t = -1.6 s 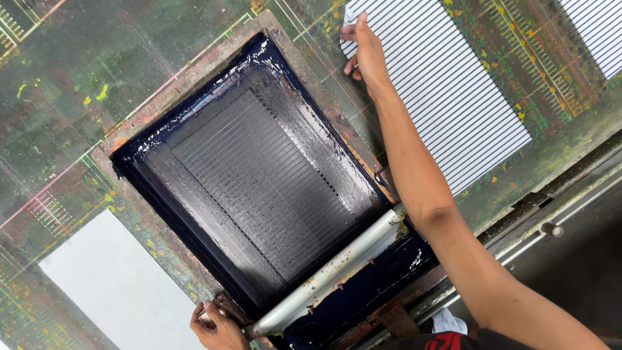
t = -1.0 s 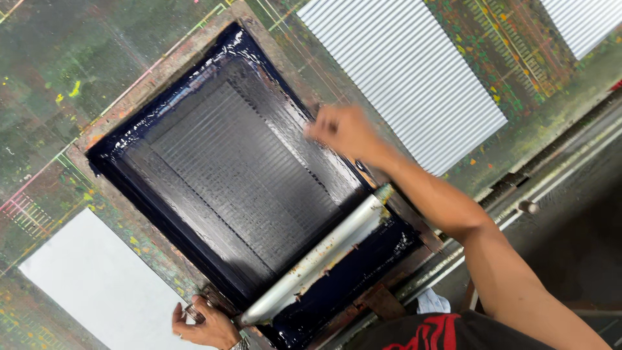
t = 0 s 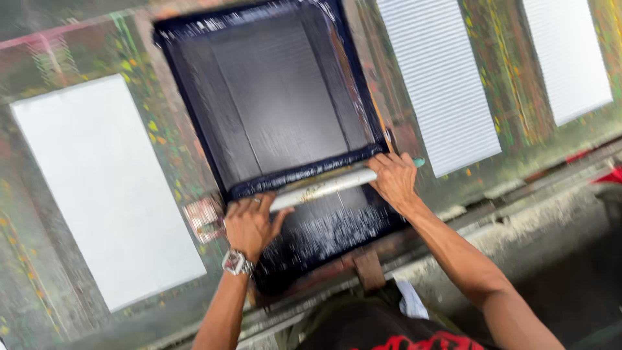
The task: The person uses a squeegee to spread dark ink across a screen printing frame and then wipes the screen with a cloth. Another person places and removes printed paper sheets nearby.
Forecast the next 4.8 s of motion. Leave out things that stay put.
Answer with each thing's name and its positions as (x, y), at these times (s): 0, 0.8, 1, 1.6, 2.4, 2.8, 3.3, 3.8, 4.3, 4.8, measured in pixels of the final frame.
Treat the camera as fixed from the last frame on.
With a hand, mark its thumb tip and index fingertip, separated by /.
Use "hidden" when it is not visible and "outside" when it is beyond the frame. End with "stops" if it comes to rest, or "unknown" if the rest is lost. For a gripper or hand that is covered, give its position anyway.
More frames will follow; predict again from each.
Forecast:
wooden screen printing frame with dark ink: (287, 141) (287, 141) (287, 141) (287, 141) (287, 141) (287, 141) (276, 124) (262, 122) (265, 132) (267, 139)
silver metal squeegee: (323, 189) (273, 63) (307, 152) (307, 144) (331, 225) (317, 210) (301, 195) (301, 195) (301, 195) (312, 224)
left hand: (290, 210)/(274, 196) (243, 81)/(222, 67) (272, 170)/(255, 153) (274, 167)/(254, 157) (297, 248)/(282, 235) (240, 209)/(230, 199) (147, 185)/(166, 180) (150, 201)/(167, 198) (154, 212)/(170, 206) (279, 246)/(264, 232)
right hand: (365, 170)/(372, 170) (325, 58)/(328, 53) (352, 138)/(357, 136) (349, 122)/(352, 121) (367, 208)/(376, 205) (377, 160)/(381, 163) (389, 82)/(391, 100) (388, 105)/(383, 130) (378, 122)/(369, 136) (335, 224)/(345, 195)

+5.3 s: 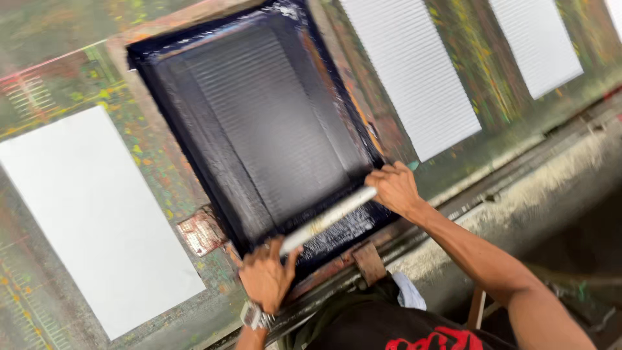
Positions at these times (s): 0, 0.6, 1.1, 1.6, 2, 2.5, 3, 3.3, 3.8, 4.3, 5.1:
wooden screen printing frame with dark ink: (267, 141) (267, 141) (267, 141) (267, 141) (267, 141) (267, 141) (276, 154) (279, 141) (255, 138) (270, 133) (270, 133)
silver metal squeegee: (328, 219) (252, 64) (304, 175) (294, 148) (244, 48) (338, 236) (310, 202) (310, 202) (310, 202) (310, 202) (309, 170)
left hand: (299, 246)/(282, 240) (219, 91)/(190, 88) (273, 199)/(256, 185) (265, 175)/(244, 170) (214, 64)/(187, 52) (311, 268)/(293, 257) (181, 214)/(182, 223) (177, 212)/(185, 213) (175, 226)/(180, 222) (234, 211)/(198, 203) (270, 192)/(254, 179)
right hand: (377, 193)/(374, 186) (298, 39)/(305, 42) (342, 153)/(346, 151) (331, 125)/(339, 124) (279, 26)/(287, 19) (372, 217)/(376, 212) (379, 105)/(378, 119) (381, 97)/(382, 103) (375, 110)/(377, 125) (355, 125)/(359, 118) (348, 148)/(352, 150)

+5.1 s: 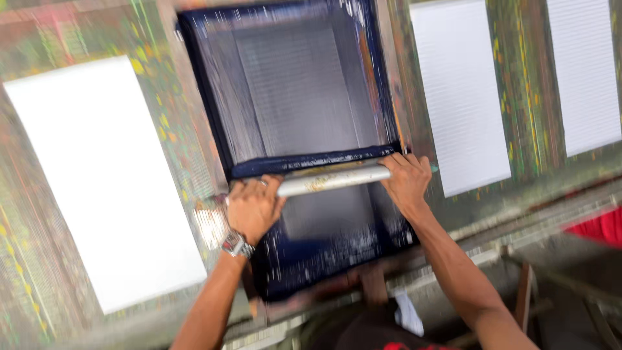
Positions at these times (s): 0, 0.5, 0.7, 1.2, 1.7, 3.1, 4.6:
wooden screen printing frame with dark ink: (296, 146) (296, 146) (296, 146) (296, 146) (296, 146) (310, 153) (337, 152)
silver metal squeegee: (332, 180) (304, 87) (287, 27) (348, 253) (301, 71) (324, 216) (355, 193)
left hand: (286, 196)/(272, 179) (263, 102)/(233, 97) (252, 40)/(222, 23) (314, 278)/(293, 264) (265, 79)/(236, 79) (196, 198)/(191, 193) (324, 217)/(304, 209)
right hand: (380, 165)/(383, 168) (361, 69)/(366, 70) (335, 24)/(345, 13) (386, 244)/(393, 233) (347, 51)/(356, 54) (422, 128)/(428, 150) (393, 185)/(399, 174)

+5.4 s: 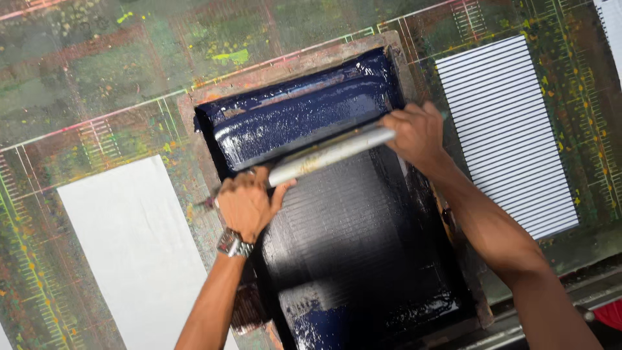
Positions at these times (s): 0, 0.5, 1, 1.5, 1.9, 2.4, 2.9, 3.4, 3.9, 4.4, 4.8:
wooden screen printing frame with dark ink: (335, 209) (335, 209) (335, 209) (335, 209) (335, 209) (343, 200) (337, 181) (316, 188) (310, 213) stops
silver metal squeegee: (330, 154) (359, 216) (378, 215) (347, 124) (382, 279) (369, 276) (369, 276) (369, 276) (350, 291) (348, 252) (295, 156)
left hand: (292, 186)/(264, 178) (319, 234)/(300, 218) (351, 230)/(327, 226) (311, 144)/(292, 132) (341, 293)/(326, 277) (243, 234)/(233, 235) (232, 238)/(227, 240) (212, 257)/(208, 255) (311, 305)/(291, 289) (310, 271)/(286, 261) (260, 183)/(235, 171)
right hand: (376, 128)/(386, 130) (404, 186)/(406, 182) (409, 198)/(418, 188) (385, 110)/(396, 99) (419, 248)/(427, 239) (458, 141)/(459, 150) (455, 155)/(458, 175) (431, 161)/(430, 178) (400, 252)/(392, 247) (409, 215)/(399, 218) (346, 116)/(354, 120)

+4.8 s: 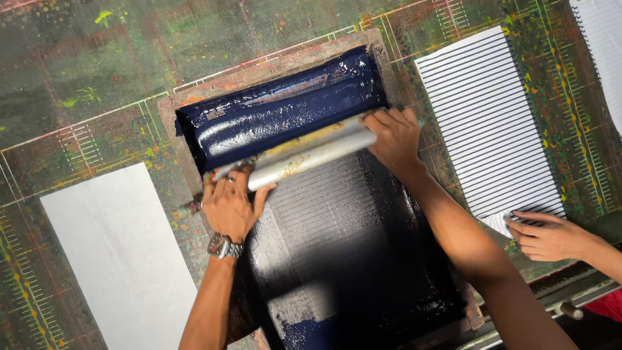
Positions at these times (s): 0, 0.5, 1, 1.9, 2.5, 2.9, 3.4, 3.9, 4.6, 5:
wooden screen printing frame with dark ink: (321, 209) (321, 209) (321, 209) (321, 209) (328, 226) (286, 231) (264, 232) (130, 339) stops
silver metal squeegee: (311, 156) (332, 184) (370, 306) (364, 272) (314, 274) (314, 274) (314, 274) (305, 274) (310, 219) (291, 222)
left hand: (273, 184)/(249, 171) (293, 210)/(274, 196) (330, 337)/(307, 319) (323, 297)/(305, 278) (232, 252)/(219, 252) (191, 248)/(191, 247) (217, 248)/(215, 249) (289, 292)/(273, 265) (261, 244)/(250, 232) (239, 257)/(220, 240)
right hand: (361, 125)/(369, 129) (387, 159)/(390, 164) (426, 280)/(429, 275) (416, 251)/(420, 248) (449, 179)/(450, 179) (414, 175)/(426, 203) (419, 189)/(414, 193) (335, 277)/(345, 250) (366, 202)/(366, 199) (349, 197)/(347, 196)

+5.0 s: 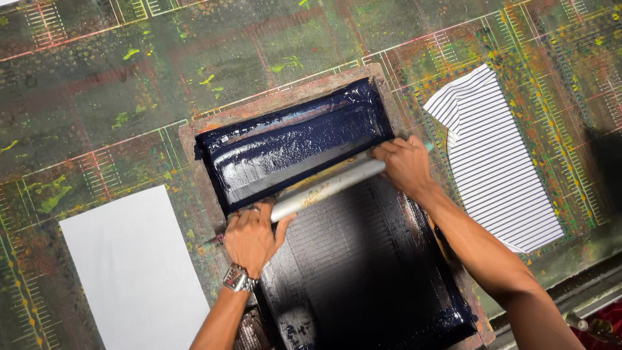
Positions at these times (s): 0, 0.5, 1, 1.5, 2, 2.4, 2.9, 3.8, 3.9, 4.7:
wooden screen printing frame with dark ink: (335, 228) (335, 228) (335, 228) (335, 228) (335, 228) (314, 179) (254, 172) (291, 161) stops
silver metal squeegee: (326, 189) (333, 215) (343, 232) (289, 134) (357, 263) (293, 241) stops
white sheet: (227, 219) (227, 219) (227, 219) (227, 219) (227, 219) (227, 219) (227, 219) (533, 111) (517, 111) (458, 116)
left hand: (290, 220)/(268, 207) (300, 243)/(282, 227) (315, 268)/(295, 259) (256, 160)/(236, 143) (330, 305)/(307, 287) (230, 214)/(231, 219) (150, 219)/(155, 231) unknown
right hand: (379, 158)/(377, 157) (383, 196)/(386, 197) (395, 215)/(395, 210) (336, 115)/(342, 106) (404, 254)/(403, 242) (404, 142)/(406, 145) (360, 135)/(371, 157) (492, 193)/(485, 193) (483, 199)/(476, 195) (505, 224)/(501, 229)

